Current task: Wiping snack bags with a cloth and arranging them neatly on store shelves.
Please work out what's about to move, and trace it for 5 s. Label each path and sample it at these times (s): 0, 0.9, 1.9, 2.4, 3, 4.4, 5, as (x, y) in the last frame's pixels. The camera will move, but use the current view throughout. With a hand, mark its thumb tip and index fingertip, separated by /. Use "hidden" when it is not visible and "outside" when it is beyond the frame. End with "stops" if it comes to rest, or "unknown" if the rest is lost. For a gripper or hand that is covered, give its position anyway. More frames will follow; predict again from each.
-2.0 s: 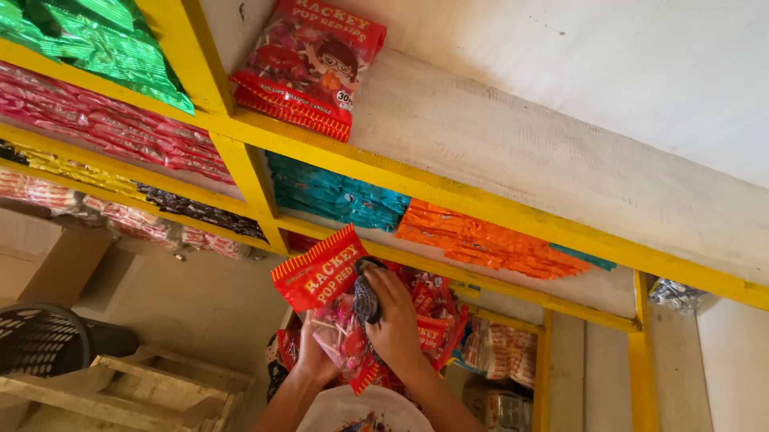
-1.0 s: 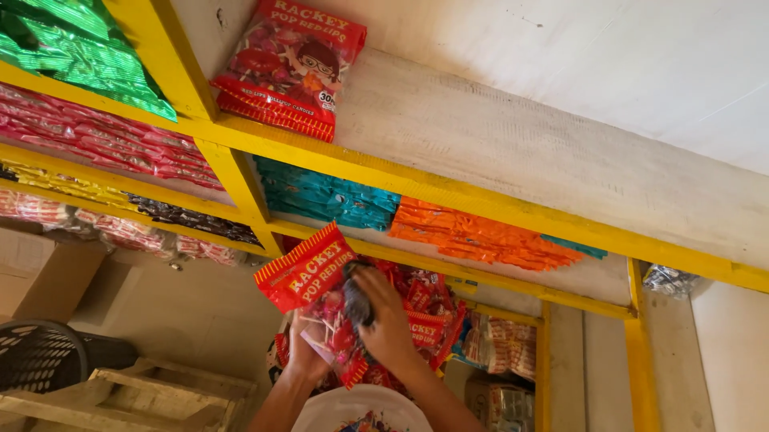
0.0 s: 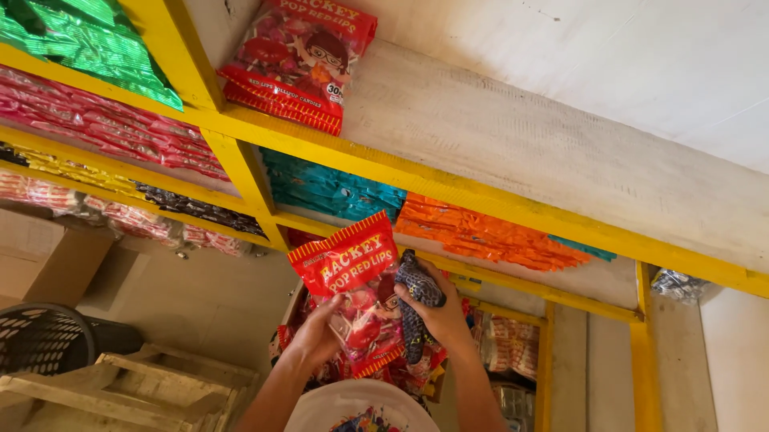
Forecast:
red lollipop bag: (357, 294) (359, 283) (362, 297) (349, 288) (351, 299) (356, 294) (345, 307)
dark patterned cloth: (416, 300) (391, 272) (381, 264) (407, 277) (375, 287) (330, 344) (383, 297)
left hand: (336, 292)/(354, 290) (357, 298)/(367, 293) (351, 300)/(374, 316) (325, 279)/(359, 273) (338, 297)/(373, 308) (348, 304)/(360, 301) (325, 289)/(360, 280)
right hand: (400, 289)/(417, 262) (375, 285)/(397, 251) (379, 285)/(384, 252) (401, 283)/(402, 282) (375, 303)/(382, 267) (357, 342)/(335, 309) (371, 311)/(366, 283)

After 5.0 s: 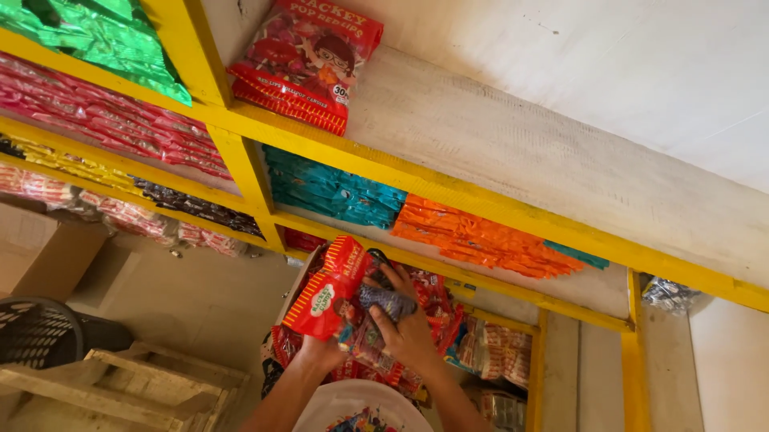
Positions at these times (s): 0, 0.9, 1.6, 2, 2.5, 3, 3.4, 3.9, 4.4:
red lollipop bag: (346, 305) (371, 303) (360, 305) (355, 314) (353, 308) (360, 305) (350, 306) (356, 294) (351, 278)
dark patterned cloth: (384, 295) (322, 340) (346, 325) (359, 298) (389, 313) (341, 308) (426, 298) (445, 298) (438, 301)
left hand: (326, 287)/(361, 279) (349, 310)/(369, 314) (330, 306)/(361, 307) (343, 310)/(366, 300) (336, 302)/(362, 296) (338, 312)/(361, 307) (312, 297)/(336, 287) (306, 284)/(339, 274) (327, 289)/(345, 301)
right hand: (372, 309)/(368, 281) (310, 355)/(319, 321) (339, 339)/(349, 316) (358, 311)/(370, 291) (385, 319)/(391, 308) (338, 328)/(349, 299) (420, 299)/(417, 315) (433, 291)/(408, 288) (424, 288)/(429, 288)

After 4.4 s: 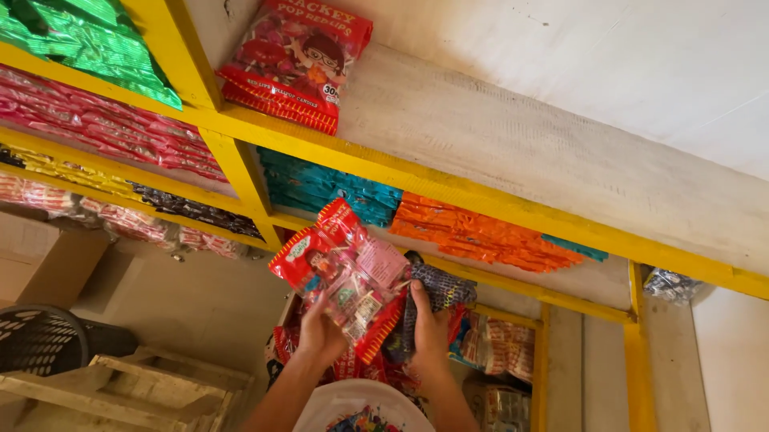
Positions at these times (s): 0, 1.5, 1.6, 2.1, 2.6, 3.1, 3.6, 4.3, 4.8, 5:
red lollipop bag: (346, 278) (339, 291) (338, 287) (339, 316) (338, 300) (341, 299) (334, 296) (330, 293) (345, 311) (352, 313)
dark patterned cloth: (433, 298) (349, 305) (359, 293) (436, 274) (341, 321) (342, 311) (336, 316) (333, 313) (382, 269) (396, 277)
left hand: (322, 289)/(342, 301) (328, 304)/(347, 297) (332, 305)/(346, 309) (327, 329)/(323, 336) (314, 307)/(344, 300) (317, 329)/(338, 342) (311, 301)/(350, 301) (307, 303)/(343, 306) (320, 308)/(344, 314) (331, 316)/(348, 319)
right hand: (418, 285)/(425, 286) (354, 322)/(357, 296) (365, 305)/(371, 282) (458, 255)/(455, 240) (342, 337)/(351, 320) (344, 321)/(349, 307) (339, 334)/(340, 304) (335, 327)/(344, 307) (373, 256)/(374, 250) (385, 262)/(383, 269)

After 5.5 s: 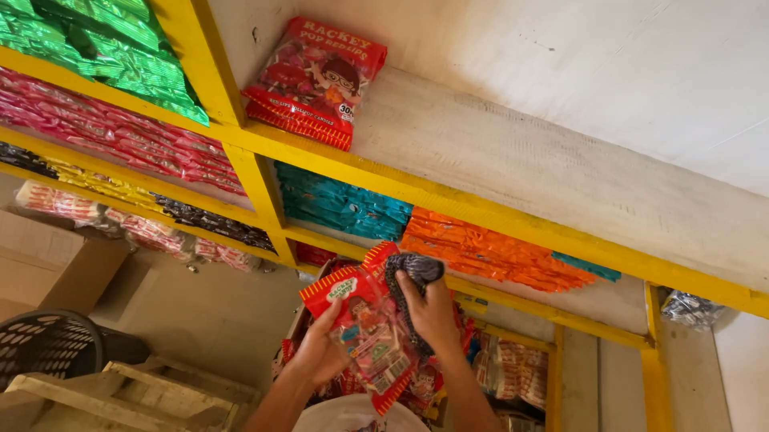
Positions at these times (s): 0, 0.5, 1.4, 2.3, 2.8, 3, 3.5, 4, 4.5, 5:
red lollipop bag: (367, 326) (367, 339) (362, 321) (347, 312) (351, 294) (348, 287) (343, 308) (374, 324) (369, 314) (355, 301)
dark patterned cloth: (411, 288) (359, 282) (418, 315) (428, 292) (380, 305) (384, 301) (438, 281) (400, 304) (380, 302) (352, 316)
left hand: (335, 299)/(366, 299) (336, 312)/(378, 323) (315, 297)/(357, 297) (340, 315)/(353, 310) (352, 312)/(370, 304) (355, 313)/(360, 306) (346, 321)/(351, 315) (365, 322)/(376, 336) (361, 320)/(375, 318) (329, 304)/(362, 301)
right hand: (402, 275)/(406, 285) (363, 295)/(363, 268) (415, 302)/(426, 303) (450, 276)/(437, 267) (391, 300)/(413, 273) (375, 309)/(407, 276) (457, 270)/(462, 264) (426, 288)/(424, 309) (361, 318)/(374, 283) (346, 336)/(352, 319)

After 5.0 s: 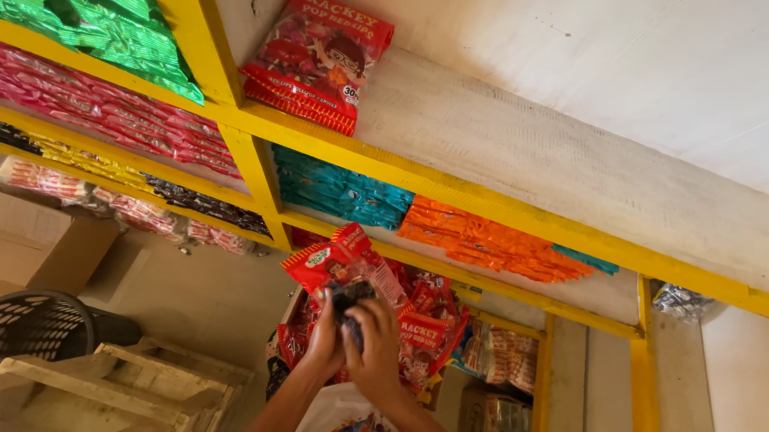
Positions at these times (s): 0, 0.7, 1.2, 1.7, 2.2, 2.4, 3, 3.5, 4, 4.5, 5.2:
red lollipop bag: (352, 290) (353, 299) (357, 296) (354, 271) (378, 272) (399, 301) (366, 296) (368, 298) (368, 301) (372, 305) (372, 296)
dark patterned cloth: (350, 306) (403, 287) (415, 330) (340, 301) (369, 270) (406, 265) (367, 292) (364, 292) (363, 290) (398, 286) (356, 289)
left hand: (325, 293)/(359, 290) (332, 299)/(362, 297) (331, 284)/(333, 269) (333, 268)/(355, 273) (343, 263)/(385, 273) (359, 299)/(400, 306) (333, 285)/(368, 298) (341, 283)/(375, 298) (335, 289)/(372, 301) (344, 286)/(389, 312) (339, 293)/(371, 302)
right hand: (343, 326)/(349, 310) (402, 281)/(412, 278) (393, 306)/(399, 287) (330, 311)/(349, 294) (367, 294)/(380, 264) (399, 284)/(405, 260) (365, 303)/(371, 284) (359, 303)/(366, 288) (366, 300)/(375, 286) (395, 296)/(401, 282) (355, 308)/(362, 294)

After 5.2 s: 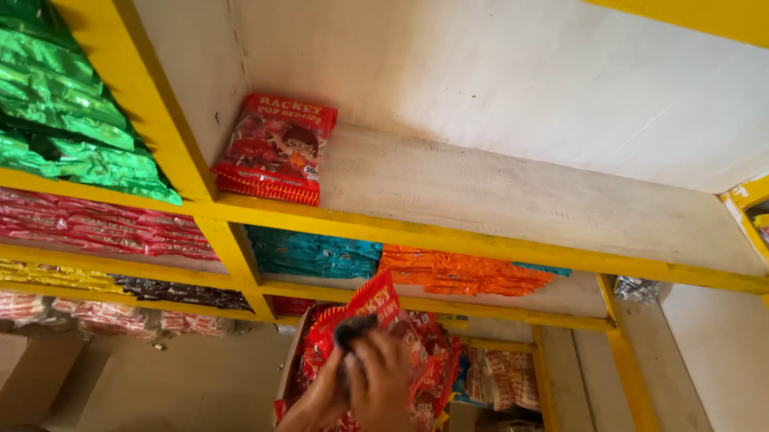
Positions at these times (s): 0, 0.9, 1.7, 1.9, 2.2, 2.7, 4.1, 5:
red lollipop bag: (367, 342) (378, 377) (351, 290) (356, 278) (346, 288) (360, 267) (330, 349) (296, 132)
dark patterned cloth: (352, 337) (498, 358) (475, 210) stops
left hand: (335, 346)/(367, 347) (312, 369)/(360, 350) (305, 271)/(341, 270) (328, 269)/(323, 261) (311, 256)/(320, 265) (317, 313)/(301, 272) (304, 365)/(298, 327) (262, 153)/(256, 100)
right hand: (354, 356)/(358, 341) (486, 343)/(466, 331) (375, 248)/(365, 238) (375, 239)/(371, 246) (369, 253)/(364, 246) (390, 206)/(384, 214) (357, 361)/(359, 330) (313, 157)/(305, 130)

